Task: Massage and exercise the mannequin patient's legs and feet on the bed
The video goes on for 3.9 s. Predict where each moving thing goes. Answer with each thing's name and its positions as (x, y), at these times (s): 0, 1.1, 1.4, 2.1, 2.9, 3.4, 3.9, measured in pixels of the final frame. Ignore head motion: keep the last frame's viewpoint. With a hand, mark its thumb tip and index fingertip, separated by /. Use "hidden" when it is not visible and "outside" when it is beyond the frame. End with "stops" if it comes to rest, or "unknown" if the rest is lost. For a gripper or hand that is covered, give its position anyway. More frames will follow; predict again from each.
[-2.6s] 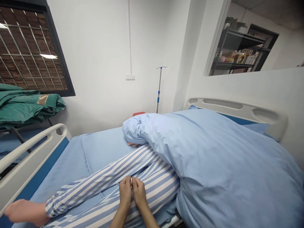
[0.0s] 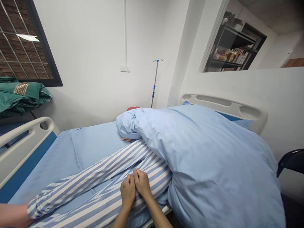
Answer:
left hand: (132, 175)/(134, 182) (137, 170)/(141, 175) (139, 170)/(141, 176) (145, 164)/(147, 170) (147, 165)/(149, 172) (149, 158)/(152, 165) (149, 162)/(153, 166)
right hand: (135, 170)/(134, 177) (138, 163)/(139, 172) (142, 164)/(142, 172) (147, 161)/(147, 168) (150, 160)/(150, 167) (153, 159)/(151, 165) (151, 156)/(151, 163)

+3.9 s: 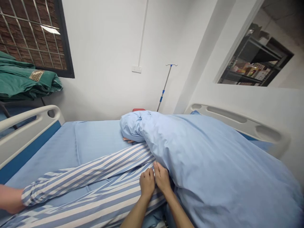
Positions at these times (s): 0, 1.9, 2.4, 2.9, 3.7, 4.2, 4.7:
mannequin's right leg in striped pajamas: (88, 173) (88, 173) (85, 172) (58, 176) (52, 164) (56, 186) (66, 177)
left hand: (150, 169)/(154, 174) (40, 214)/(47, 206) outside outside (7, 117)/outside unknown
right hand: (154, 163)/(153, 170) (46, 184)/(49, 175) outside/(17, 198) outside outside/(1, 88) outside outside

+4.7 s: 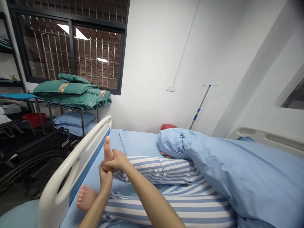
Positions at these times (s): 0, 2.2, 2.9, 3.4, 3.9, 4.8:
mannequin's right leg in striped pajamas: (160, 170) (169, 152) (166, 165) (157, 172) (165, 156) (162, 159)
left hand: (107, 168)/(107, 164) (153, 125)/(148, 115) (121, 152)/(118, 149) unknown
right hand: (105, 166)/(112, 157) (152, 111)/(152, 111) (113, 149)/(118, 143) (97, 179)/(106, 168) (132, 126)/(132, 124) (116, 136)/(120, 129)

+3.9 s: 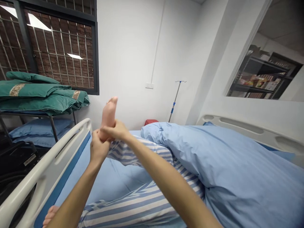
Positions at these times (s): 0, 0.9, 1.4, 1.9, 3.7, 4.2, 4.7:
mannequin's right leg in striped pajamas: (143, 154) (141, 157) (132, 166) (133, 170) (131, 173) stops
mannequin's left leg in striped pajamas: (135, 209) (135, 209) (135, 209) (135, 209) (135, 209) (118, 204) (114, 202)
right hand: (103, 129)/(105, 127) (89, 142)/(94, 134) (78, 173)/(83, 162) (80, 184)/(83, 173) outside/(68, 204) outside/(76, 217) outside/(73, 216)

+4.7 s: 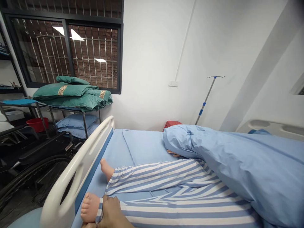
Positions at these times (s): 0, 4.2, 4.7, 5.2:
mannequin's left leg in striped pajamas: (164, 214) (173, 209) (181, 178) (195, 196)
left hand: (94, 195)/(90, 201) (106, 209)/(108, 199) (151, 162)/(140, 125) (132, 175)/(127, 150)
right hand: outside/(103, 204) (101, 210)/(105, 189) (149, 150)/(143, 133) (122, 173)/(125, 151)

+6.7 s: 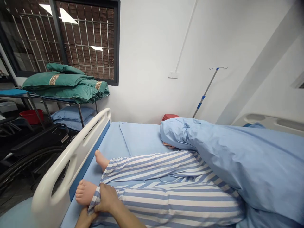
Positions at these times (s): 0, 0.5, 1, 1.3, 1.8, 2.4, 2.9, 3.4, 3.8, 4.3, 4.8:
mannequin's right leg in striped pajamas: (152, 165) (152, 165) (152, 165) (152, 165) (152, 165) (152, 165) (149, 164) (155, 154) (161, 145) (166, 138) (162, 143)
mannequin's left leg in striped pajamas: (164, 203) (154, 200) stops
left hand: (98, 208)/(99, 206) (92, 204)/(88, 204) (105, 203)/(99, 196) (128, 188)/(128, 184) (127, 187)/(128, 188) (124, 167)/(127, 158) (116, 165)/(119, 161) (120, 153)/(120, 150) (129, 161)/(129, 156) (146, 166)/(145, 160) (128, 154)/(128, 149)
right hand: (95, 214)/(99, 189) (138, 199)/(138, 181) (154, 190)/(154, 191) (155, 190)/(154, 190) (155, 190)/(154, 189) (161, 183)/(160, 184) (161, 181)/(159, 181) (158, 170)/(156, 166) (165, 157)/(164, 153) (169, 155)/(172, 147) (167, 159)/(167, 153)

